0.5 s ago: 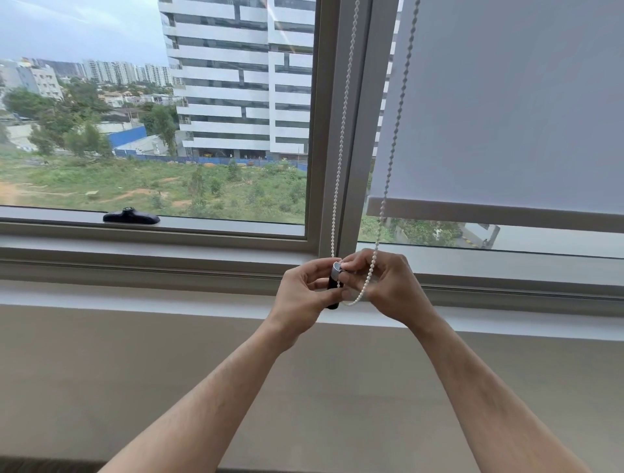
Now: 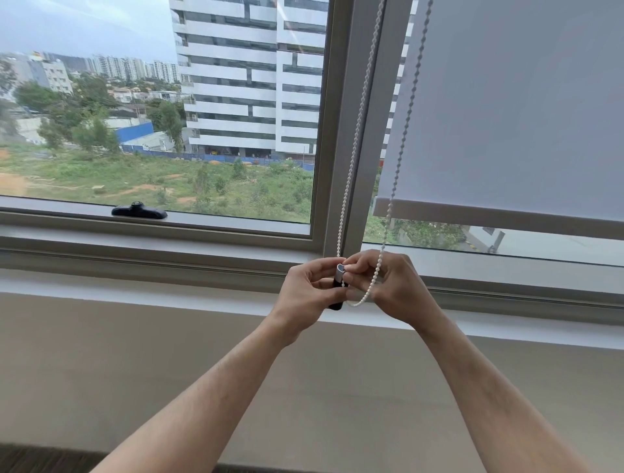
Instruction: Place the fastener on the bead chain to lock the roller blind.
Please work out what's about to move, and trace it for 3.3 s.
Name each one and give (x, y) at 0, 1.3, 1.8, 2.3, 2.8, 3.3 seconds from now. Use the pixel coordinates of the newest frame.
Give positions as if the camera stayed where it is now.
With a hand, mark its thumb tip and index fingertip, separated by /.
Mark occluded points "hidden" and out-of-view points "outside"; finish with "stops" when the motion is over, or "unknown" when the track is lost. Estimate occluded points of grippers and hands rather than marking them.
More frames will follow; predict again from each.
black and silver chain fastener: (338, 286) (344, 287) (343, 290) (341, 295) (340, 317) (338, 320)
white bead chain: (371, 180) (393, 171) (394, 175) (380, 179) (364, 169) (366, 177)
left hand: (356, 295)/(350, 265) (344, 295)/(338, 280) (345, 299)/(339, 285) (343, 305)/(341, 289) (341, 328)/(340, 312) (342, 328)/(341, 313)
right hand: (345, 280)/(350, 277) (353, 270)/(343, 257) (350, 274)/(345, 264) (343, 284)/(344, 272) (342, 303)/(343, 294) (343, 308)/(341, 291)

